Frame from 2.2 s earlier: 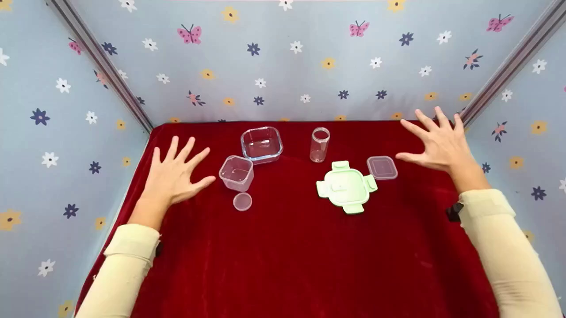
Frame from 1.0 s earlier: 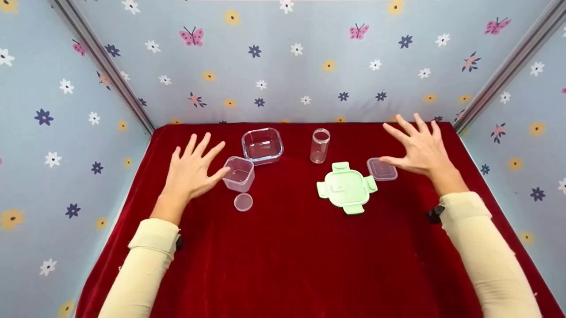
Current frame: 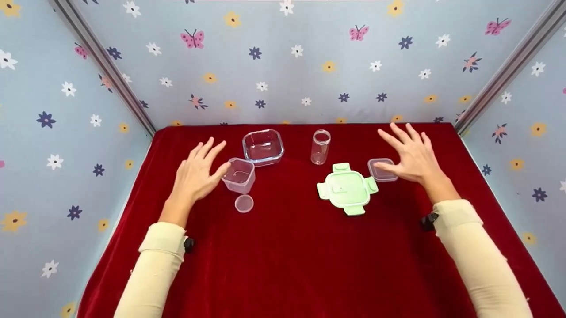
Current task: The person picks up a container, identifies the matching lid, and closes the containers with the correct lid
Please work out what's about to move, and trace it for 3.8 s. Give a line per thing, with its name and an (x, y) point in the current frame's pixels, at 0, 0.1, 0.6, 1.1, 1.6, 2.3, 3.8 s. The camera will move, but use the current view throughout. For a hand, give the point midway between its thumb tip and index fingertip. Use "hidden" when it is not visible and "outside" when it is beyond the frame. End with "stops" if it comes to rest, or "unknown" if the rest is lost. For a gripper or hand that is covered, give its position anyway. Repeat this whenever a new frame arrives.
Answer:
left hand: (221, 149) (221, 148) (222, 149) (223, 153) (223, 157) (221, 161) (220, 164)

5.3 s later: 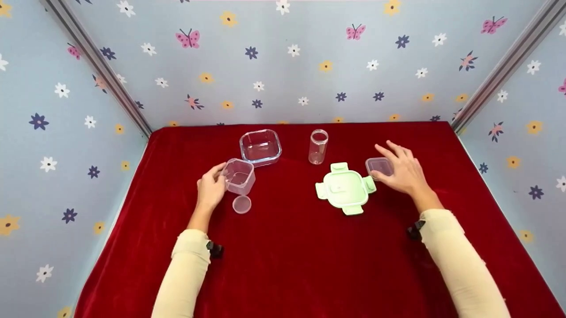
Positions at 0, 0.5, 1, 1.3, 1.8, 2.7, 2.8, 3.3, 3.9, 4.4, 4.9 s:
clear square plastic container: (239, 176) (240, 175) (244, 176) (250, 176) (260, 177) (275, 184) (276, 186) (285, 194) (290, 198) stops
left hand: (218, 164) (218, 162) (223, 162) (229, 161) (239, 162) (255, 169) (257, 170) (266, 176) (273, 181) stops
right hand: (368, 155) (368, 155) (373, 157) (374, 158) (377, 156) (375, 163) (375, 163) (373, 167) stops

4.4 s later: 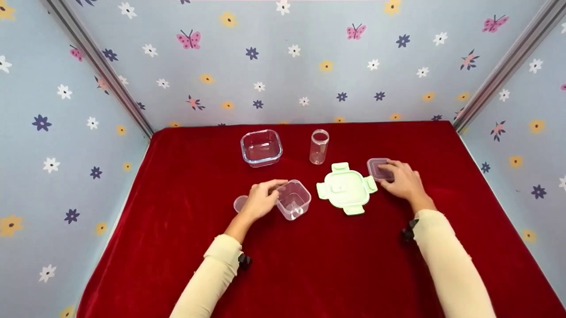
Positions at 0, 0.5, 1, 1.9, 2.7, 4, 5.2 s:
translucent square plastic lid: (382, 170) (382, 170) (382, 170) (383, 170) (384, 167) (384, 156) (377, 152)
right hand: (373, 169) (373, 169) (374, 170) (373, 169) (375, 165) (375, 154) (368, 150)

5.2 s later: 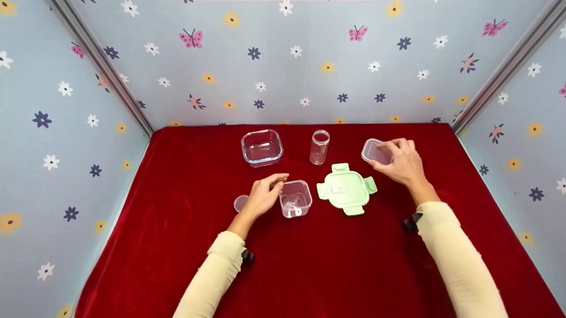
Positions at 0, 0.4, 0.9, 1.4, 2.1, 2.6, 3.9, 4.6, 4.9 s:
translucent square plastic lid: (378, 153) (373, 155) (366, 159) (358, 161) (347, 164) (338, 169) (321, 179) (319, 180) (315, 179)
left hand: (280, 175) (274, 172) (268, 169) (271, 168) (277, 167) (288, 171) (304, 182) stops
right hand: (369, 151) (365, 154) (358, 158) (349, 160) (338, 163) (328, 170) (312, 179) stops

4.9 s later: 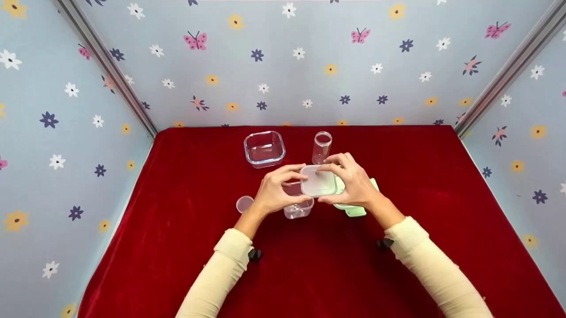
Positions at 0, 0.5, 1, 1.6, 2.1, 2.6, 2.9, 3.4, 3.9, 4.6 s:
translucent square plastic lid: (317, 180) (310, 181) (309, 182) (303, 183) (300, 188) (299, 191) stops
left hand: (303, 184) (294, 185) (293, 187) (287, 188) (285, 192) (285, 196) stops
right hand: (311, 181) (314, 181) (308, 183) (303, 182) (301, 186) (299, 190) (298, 192) stops

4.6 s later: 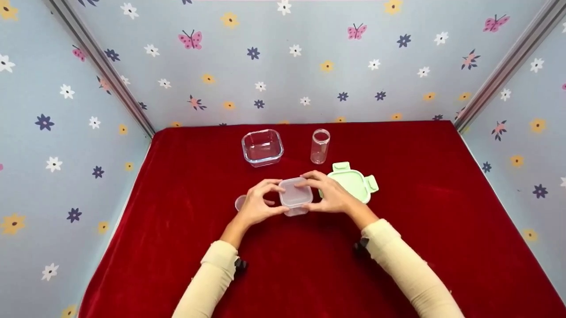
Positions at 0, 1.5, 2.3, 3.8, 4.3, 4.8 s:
left hand: (281, 197) (281, 196) (275, 176) (278, 179) stops
right hand: (293, 192) (292, 193) (296, 173) (293, 175) stops

